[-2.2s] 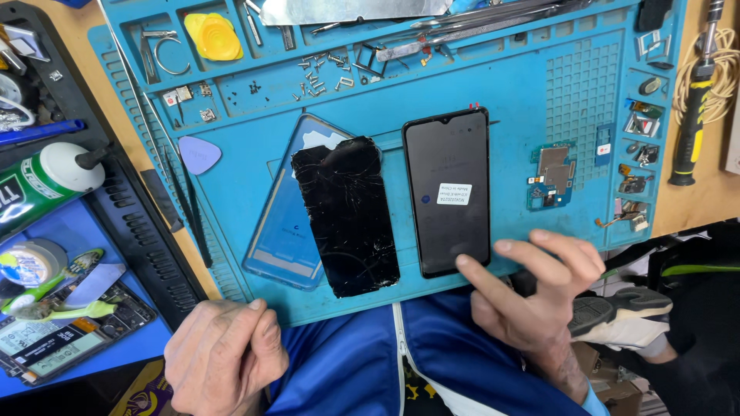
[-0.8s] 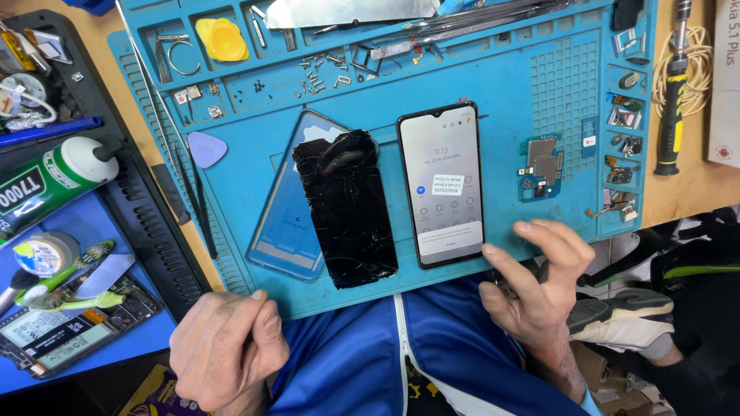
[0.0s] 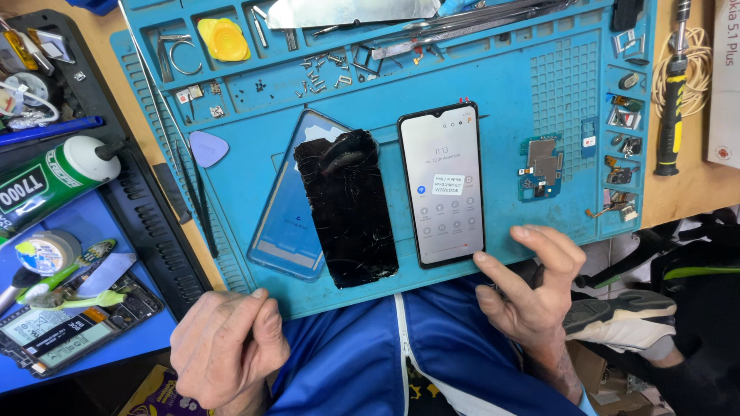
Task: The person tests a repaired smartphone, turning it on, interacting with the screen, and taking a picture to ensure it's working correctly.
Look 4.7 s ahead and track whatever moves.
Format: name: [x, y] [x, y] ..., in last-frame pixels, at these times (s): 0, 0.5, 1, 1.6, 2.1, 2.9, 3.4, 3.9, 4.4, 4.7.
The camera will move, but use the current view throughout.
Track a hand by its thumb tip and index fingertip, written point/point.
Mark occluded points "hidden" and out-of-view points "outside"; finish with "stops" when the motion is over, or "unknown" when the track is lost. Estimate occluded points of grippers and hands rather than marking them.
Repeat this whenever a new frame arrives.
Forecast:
smartphone in blue case: hidden hidden hidden hidden hidden outside [559, 400] outside outside [535, 406]
left hand: [269, 310]/[266, 304] [273, 315]/[269, 303] [274, 313]/[270, 301] [272, 315]/[269, 301] [360, 384]/[359, 360] [725, 391]/outside outside/[463, 373] outside/[372, 396] outside/[404, 390] outside/[405, 383]
right hand: [486, 298]/[480, 262] [489, 295]/[492, 256] [495, 287]/[503, 237] [492, 241]/[487, 176] [656, 291]/[644, 273] outside outside/[659, 315] outside/[638, 353] outside/[679, 332] outside/[672, 312]

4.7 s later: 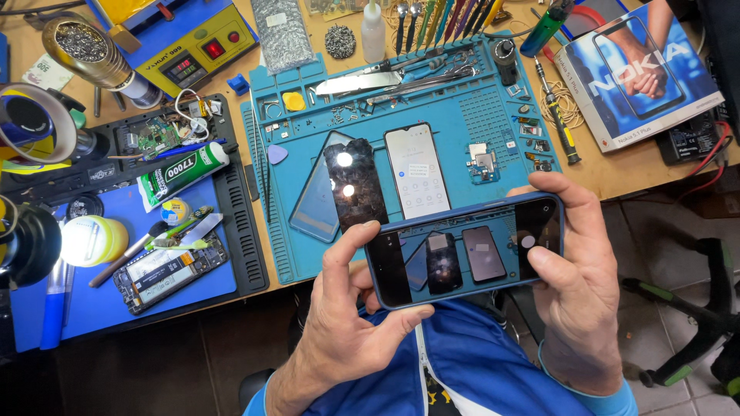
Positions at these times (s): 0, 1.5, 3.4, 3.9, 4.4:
smartphone in blue case: [465, 251] [591, 249] hidden hidden [549, 239]
brown-handled brush with black bristles: [127, 255] [127, 255] [145, 240] [152, 234] [116, 261]
left hand: [429, 314]/[375, 232] [388, 150]/[394, 115] [147, 250]/[157, 254] [178, 263]/[174, 264] [207, 225]/[204, 241]
right hand: [538, 258]/[540, 184] [616, 242]/[583, 253] unknown

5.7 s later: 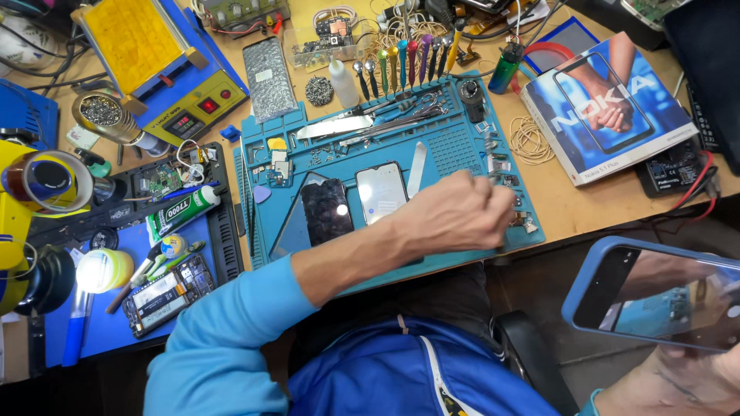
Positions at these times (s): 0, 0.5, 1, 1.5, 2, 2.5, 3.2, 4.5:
smartphone in blue case: hidden [517, 278] [415, 307] [421, 316] [426, 319] [431, 325] [431, 335] [439, 369]
left hand: [499, 202]/[481, 215] [392, 306]/[405, 237] [367, 374]/[325, 291] [368, 381]/[324, 295] [371, 384]/[329, 298] [375, 389]/[333, 302] [375, 399]/[329, 313] outside/[320, 347]

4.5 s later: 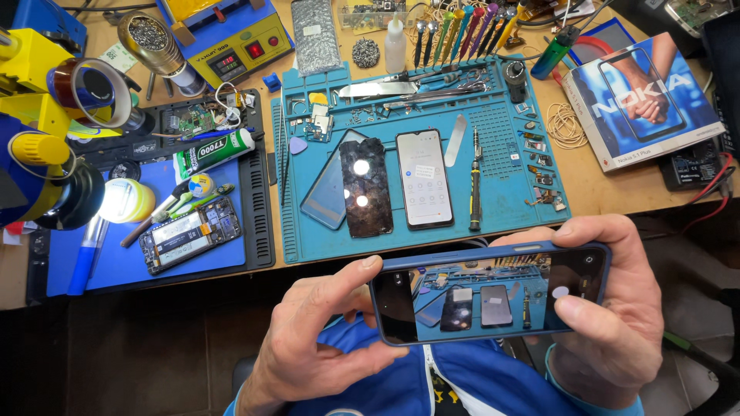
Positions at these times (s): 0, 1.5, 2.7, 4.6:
smartphone in blue case: [489, 295] [482, 292] [475, 287] hidden
left hand: [409, 353]/[374, 267] [409, 354]/[373, 265] [411, 336]/[383, 267] [316, 229]/[311, 226]
right hand: [571, 307]/[567, 253] [560, 306]/[555, 252] [542, 296]/[539, 254] unknown

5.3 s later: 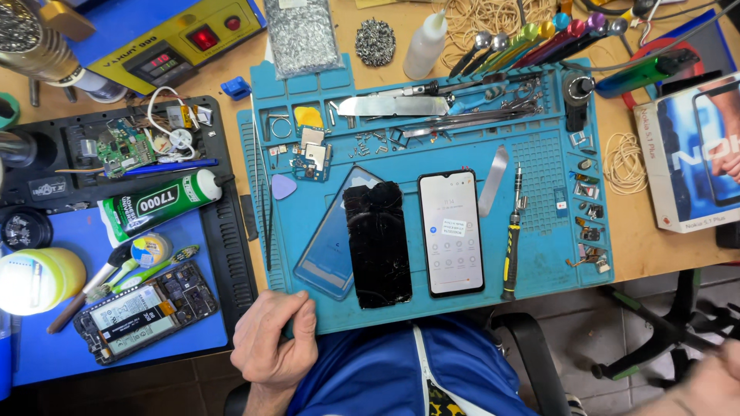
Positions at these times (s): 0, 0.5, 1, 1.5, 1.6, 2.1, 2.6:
black smartphone with white sticker on screen: [451, 232] [451, 232] [451, 232] [448, 240] [454, 244] [460, 271] [422, 271]
left hand: [312, 310]/[308, 302] [322, 305]/[319, 300] [328, 317]/[328, 309] [458, 316]/[455, 307] [466, 323]/[456, 304] [466, 308]/[449, 253] [442, 310]/[430, 275]

